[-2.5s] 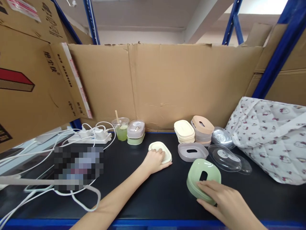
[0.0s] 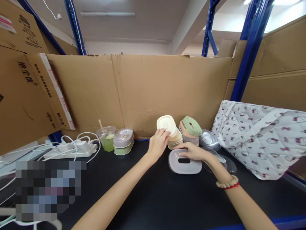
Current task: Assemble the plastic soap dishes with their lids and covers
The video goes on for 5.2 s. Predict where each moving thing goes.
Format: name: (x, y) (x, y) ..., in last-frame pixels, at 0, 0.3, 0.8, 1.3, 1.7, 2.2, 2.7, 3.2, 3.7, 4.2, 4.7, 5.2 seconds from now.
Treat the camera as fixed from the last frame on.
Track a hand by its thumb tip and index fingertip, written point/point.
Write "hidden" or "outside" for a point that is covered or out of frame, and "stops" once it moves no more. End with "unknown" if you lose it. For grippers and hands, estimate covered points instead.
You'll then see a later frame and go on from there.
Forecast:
cream soap dish tray: (166, 126) (173, 132) (170, 131) stops
lilac slotted soap dish: (123, 141) (123, 141) (126, 138) (139, 147) (156, 158) (143, 151) (151, 161) (153, 157) (196, 117) (187, 124) stops
clear plastic cover: (123, 135) (123, 135) (126, 135) (140, 144) (161, 150) (181, 127) (208, 137) stops
cream soap dish tray: hidden hidden hidden hidden (148, 155) (136, 160) (142, 176) (144, 165) (146, 156) (143, 148) (170, 129) (153, 145)
green slotted soap dish: (124, 149) (124, 149) (124, 149) (124, 149) (124, 149) (124, 149) (124, 149) (124, 149) (124, 149) (124, 149) (122, 145) (148, 162)
clear plastic cover: hidden hidden hidden (122, 141) (122, 141) (122, 141) (122, 141) (122, 141) (122, 141) (122, 141) (122, 141) (146, 157)
left hand: (168, 138)/(168, 137) (177, 139)/(177, 136) (128, 142)/(123, 134) (144, 153)/(139, 139) (165, 170)/(156, 148) (140, 143)/(153, 145) (146, 146)/(162, 155) (151, 152)/(154, 148) (145, 149)/(153, 147) (143, 145)/(149, 149) (136, 151)/(132, 145) (151, 170)/(145, 147)
right hand: (178, 155)/(171, 151) (179, 153)/(173, 154) (174, 150)/(170, 151) (165, 150)/(162, 146) (159, 153)/(159, 142) (182, 136)/(182, 123) (204, 143)/(203, 134) (158, 166)/(154, 146) (186, 123)/(192, 119) (166, 155)/(162, 138) (171, 133)/(165, 135) (143, 160)/(145, 145)

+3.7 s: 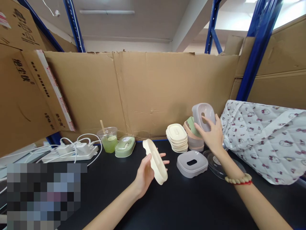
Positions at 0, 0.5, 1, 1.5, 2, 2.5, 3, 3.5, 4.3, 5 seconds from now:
lilac slotted soap dish: (204, 118) (198, 128) stops
cream soap dish tray: (155, 162) (151, 153) (176, 130) (158, 148) stops
green slotted soap dish: (125, 148) (125, 148) (125, 147) (154, 166) (154, 169) (157, 174) (165, 169) (175, 148) (198, 121) (198, 121)
clear plastic cover: (125, 142) (125, 142) (125, 143) (151, 160) (153, 158) (225, 128) (218, 143) stops
cream soap dish tray: hidden hidden hidden hidden hidden (156, 172) (165, 168) (154, 163) (157, 157) (188, 149)
left hand: (151, 153)/(159, 150) (149, 148)/(155, 152) (140, 153)/(136, 147) (156, 174)/(149, 149) (150, 179)/(151, 149) (148, 188)/(152, 158) (163, 178)/(160, 155) (147, 151)/(153, 142) (148, 148)/(150, 143) (168, 171)/(164, 156)
right hand: (194, 124)/(199, 120) (175, 159)/(169, 140) (176, 135)/(170, 136) (148, 164)/(149, 147) (148, 169)/(147, 149) (214, 125)/(223, 121) (209, 128)/(204, 125) (173, 152)/(168, 137) (178, 138)/(180, 123) (202, 159)/(186, 152)

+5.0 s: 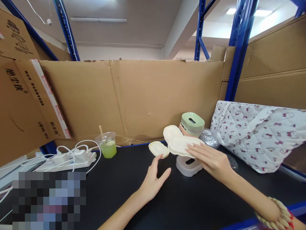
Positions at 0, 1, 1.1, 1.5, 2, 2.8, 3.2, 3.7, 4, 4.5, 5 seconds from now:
cream soap dish tray: (172, 132) (172, 132) (172, 132) (172, 132) (172, 132) (172, 132) (172, 132) (171, 134) (168, 129) (153, 151) (158, 151)
lilac slotted soap dish: (192, 127) (192, 127) (192, 127) (192, 127) (192, 127) (191, 126) (190, 118) (191, 125) stops
green slotted soap dish: (193, 121) (193, 121) (193, 121) (193, 121) (191, 121) (137, 146) (132, 146) (144, 154) (141, 150) (141, 156) (146, 156)
cream soap dish tray: (185, 146) (171, 143) (171, 143) (172, 172) (171, 167) stops
left hand: (168, 170)/(164, 156) (162, 174)/(165, 167) (162, 173)/(164, 167) (161, 173)/(162, 167) (172, 188)/(171, 169) (130, 145)/(136, 141) (130, 145)/(142, 141) (135, 146)/(142, 145) (133, 145)/(142, 143) (138, 144)/(141, 145) (147, 148)/(145, 149)
right hand: (198, 155)/(184, 150) (184, 150)/(184, 139) (177, 152)/(177, 137) (163, 171)/(159, 162) (186, 125)/(192, 118) (189, 129)/(188, 124) (188, 126)/(185, 123) (171, 142)/(170, 139) (170, 142)/(166, 143) (151, 162)/(153, 142) (153, 155)/(151, 148)

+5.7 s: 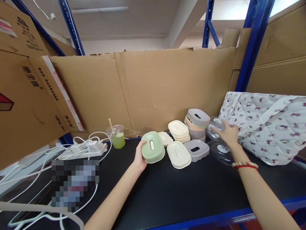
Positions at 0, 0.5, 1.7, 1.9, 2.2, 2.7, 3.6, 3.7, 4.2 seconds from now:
lilac slotted soap dish: (198, 117) (198, 117) (198, 117) (198, 117) (198, 117) (197, 116) (152, 144) (154, 145) (163, 152)
green slotted soap dish: (153, 146) (160, 145) (138, 151) (137, 151) (139, 144) (134, 146) stops
clear plastic cover: (217, 127) (160, 140) (138, 146) (137, 145) (139, 140) (134, 141) stops
cream soap dish tray: (179, 155) (179, 155) (177, 157) (177, 155) (177, 154) (179, 154) (179, 155) (179, 154) (167, 136)
left hand: (147, 142)/(150, 141) (156, 140)/(157, 139) (135, 140)/(135, 146) (138, 141)/(134, 139) (145, 152)/(144, 141) (182, 176)/(186, 164) (149, 138)/(150, 140) (150, 138)/(153, 142) (158, 140)/(160, 142)
right hand: (211, 125)/(220, 120) (158, 151)/(161, 136) (169, 149)/(167, 146) (170, 148)/(168, 144) (177, 169)/(169, 145) (200, 124)/(198, 116) (179, 145)/(180, 143) (181, 146)/(181, 146) (173, 137)/(170, 135)

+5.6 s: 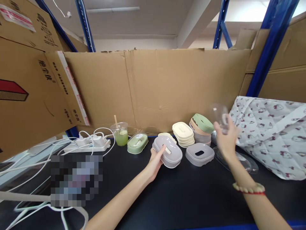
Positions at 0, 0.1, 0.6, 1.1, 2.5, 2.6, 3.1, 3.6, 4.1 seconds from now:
lilac slotted soap dish: (167, 150) (167, 149) (167, 147) (167, 157) (165, 158) (166, 158) (166, 160) (165, 163) (168, 164)
clear plastic cover: (220, 118) (193, 128) (168, 144) (168, 156) (166, 157) (167, 157) (167, 157) (165, 158) (168, 161)
left hand: (165, 144)/(161, 144) (166, 144)/(160, 145) (169, 145)/(160, 144) (168, 147)/(165, 144) (161, 143)/(161, 143) (158, 143)/(162, 143) (153, 146)/(160, 146) (161, 147)/(159, 147) (158, 147)/(163, 152)
right hand: (213, 122)/(223, 116) (189, 132)/(194, 122) (165, 156)/(171, 137) (167, 153)/(169, 144) (163, 170)/(172, 137) (163, 169)/(173, 137) (164, 167)/(170, 139) (163, 159)/(167, 141) (110, 165)/(105, 165)

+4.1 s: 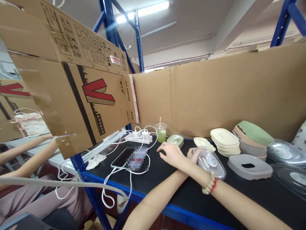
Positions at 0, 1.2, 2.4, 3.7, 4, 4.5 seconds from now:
lilac slotted soap dish: (210, 164) (194, 159) (189, 146) (192, 147) (191, 143) (193, 149)
clear plastic cover: (211, 161) (193, 155) (190, 144) (192, 146) (191, 141) (193, 147)
left hand: (198, 148)/(204, 153) (190, 141)/(190, 140) (177, 137)/(183, 138) (184, 133)/(185, 137) (176, 132)/(184, 136) (181, 145)/(185, 144)
right hand: (161, 153)/(157, 152) (180, 142)/(178, 138) (184, 154)/(191, 134) (192, 142)/(192, 140) (193, 141)/(193, 142) (196, 144)/(198, 144)

